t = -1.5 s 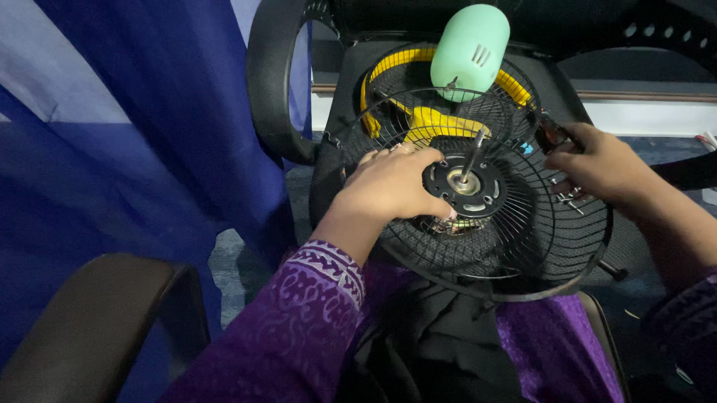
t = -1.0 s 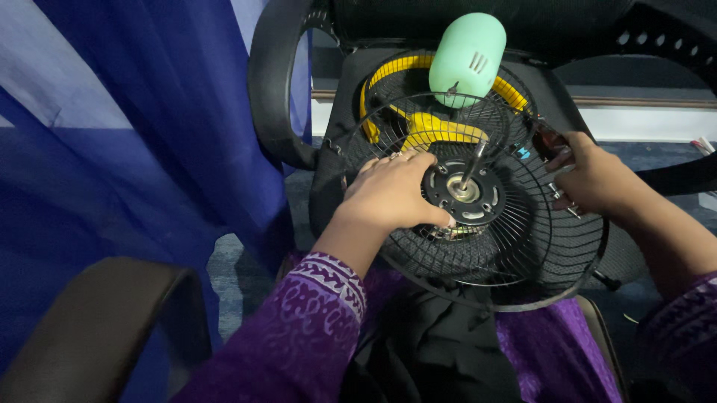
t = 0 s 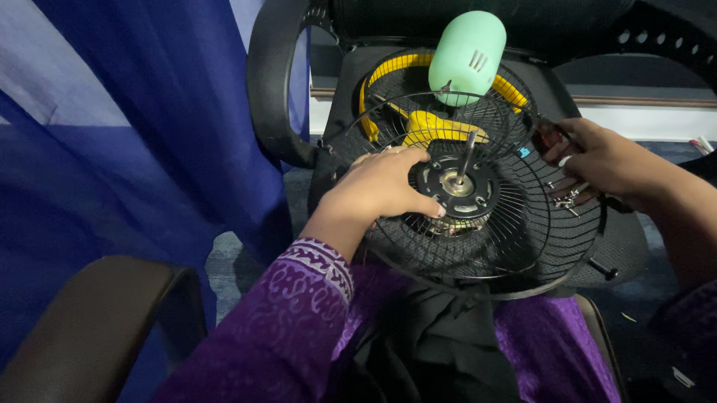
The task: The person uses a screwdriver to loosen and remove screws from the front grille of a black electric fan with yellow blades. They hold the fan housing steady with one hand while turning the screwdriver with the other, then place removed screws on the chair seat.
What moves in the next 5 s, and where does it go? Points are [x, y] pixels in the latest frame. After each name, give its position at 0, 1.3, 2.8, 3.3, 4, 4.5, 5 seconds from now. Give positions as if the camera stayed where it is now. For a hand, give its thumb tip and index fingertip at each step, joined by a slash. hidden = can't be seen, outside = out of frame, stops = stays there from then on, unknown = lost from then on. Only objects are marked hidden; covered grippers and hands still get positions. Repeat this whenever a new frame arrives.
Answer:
left hand: [438, 215]/[423, 156] [440, 209]/[425, 162] [443, 219]/[432, 169] [450, 219]/[419, 163] [453, 218]/[413, 156] [449, 222]/[415, 156] [447, 218]/[421, 167]
right hand: [562, 163]/[555, 130] [579, 155]/[565, 126] [556, 146]/[551, 125] [550, 149]/[552, 129] [569, 157]/[568, 142] [570, 161]/[570, 150] [566, 152]/[557, 145]

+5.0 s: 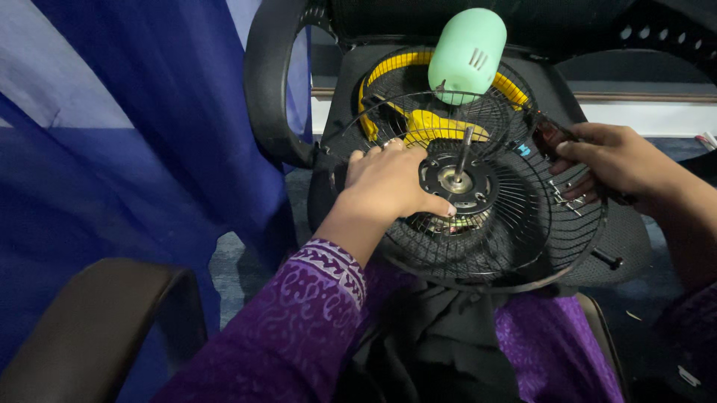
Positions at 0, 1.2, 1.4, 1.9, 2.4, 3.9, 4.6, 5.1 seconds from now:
left hand: [448, 217]/[422, 166] [467, 226]/[419, 151] [461, 224]/[420, 150] [455, 220]/[422, 145] [457, 231]/[422, 144] [455, 225]/[421, 152] stops
right hand: [569, 149]/[560, 142] [565, 161]/[553, 152] [560, 158]/[559, 152] [568, 156]/[555, 126] [572, 153]/[563, 145] [563, 143]/[545, 145] [566, 137]/[551, 137] [564, 139]/[548, 138]

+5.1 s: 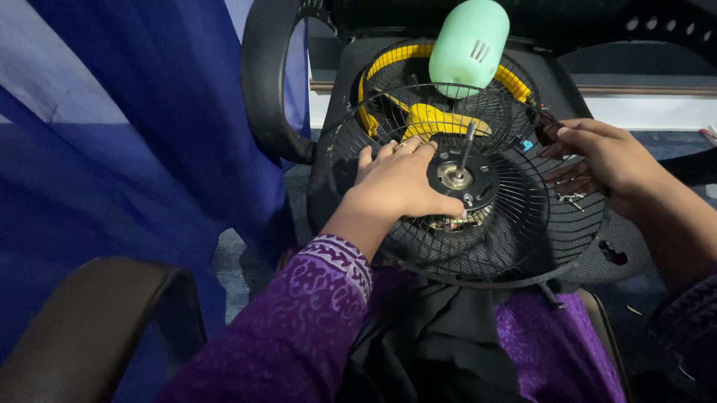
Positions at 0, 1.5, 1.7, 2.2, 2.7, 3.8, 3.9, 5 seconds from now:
right hand: [566, 132]/[550, 132] [567, 147]/[563, 154] [567, 146]/[561, 154] [568, 143]/[563, 150] [567, 141]/[563, 151] [567, 138]/[565, 146] [565, 142]/[559, 145] [579, 145]/[558, 162]

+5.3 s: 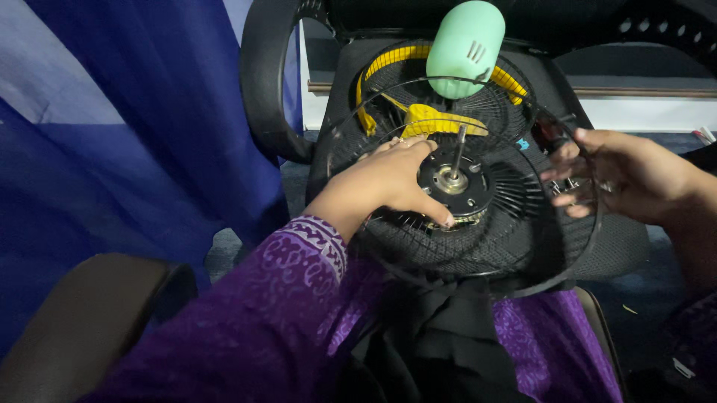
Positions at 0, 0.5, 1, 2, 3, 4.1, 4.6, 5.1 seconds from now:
left hand: [445, 226]/[430, 143] [448, 224]/[438, 140] [459, 219]/[424, 140] [462, 220]/[430, 138] [462, 225]/[430, 140] [457, 220]/[424, 143] stops
right hand: [579, 130]/[567, 163] [566, 160]/[548, 151] [567, 165]/[546, 152] [568, 148]/[551, 158] [571, 157]/[540, 162] [567, 149]/[543, 157] [568, 143]/[544, 136] [577, 152]/[540, 158]

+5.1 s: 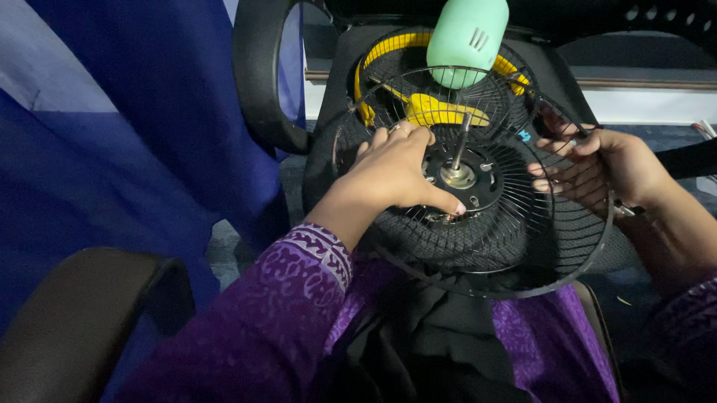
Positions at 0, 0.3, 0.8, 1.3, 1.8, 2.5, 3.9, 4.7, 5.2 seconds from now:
left hand: [454, 216]/[425, 140] [454, 220]/[426, 135] [453, 219]/[428, 135] [448, 222]/[429, 134] [447, 219]/[427, 136] [441, 213]/[435, 132] [462, 221]/[433, 135] [462, 219]/[436, 135] [469, 215]/[432, 134]
right hand: [581, 146]/[542, 151] [581, 135]/[556, 146] [577, 134]/[552, 148] [576, 136]/[547, 155] [573, 137]/[554, 148] [635, 119]/[550, 151] [592, 134]/[561, 145] [592, 136]/[564, 148] [591, 129]/[569, 148]

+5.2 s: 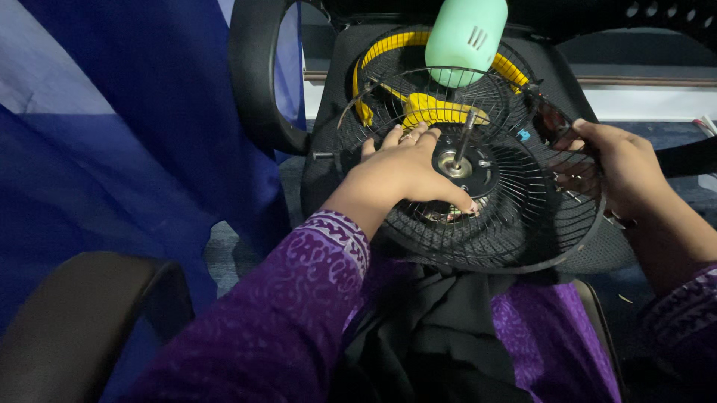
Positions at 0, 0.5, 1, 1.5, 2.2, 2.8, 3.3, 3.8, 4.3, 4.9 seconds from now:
left hand: [466, 212]/[428, 131] [477, 215]/[431, 132] [477, 215]/[425, 131] [478, 217]/[426, 134] [476, 213]/[427, 134] [474, 214]/[426, 135] [472, 219]/[427, 128] [381, 148]/[348, 94] [347, 130]/[351, 120] [387, 140]/[370, 99]
right hand: [586, 124]/[565, 144] [582, 117]/[559, 141] [578, 115]/[561, 136] [577, 114]/[557, 134] [574, 110]/[556, 134] [575, 109]/[560, 128] [569, 118]/[561, 128] [568, 129]/[558, 134] [569, 132]/[557, 131] [567, 130]/[552, 130]

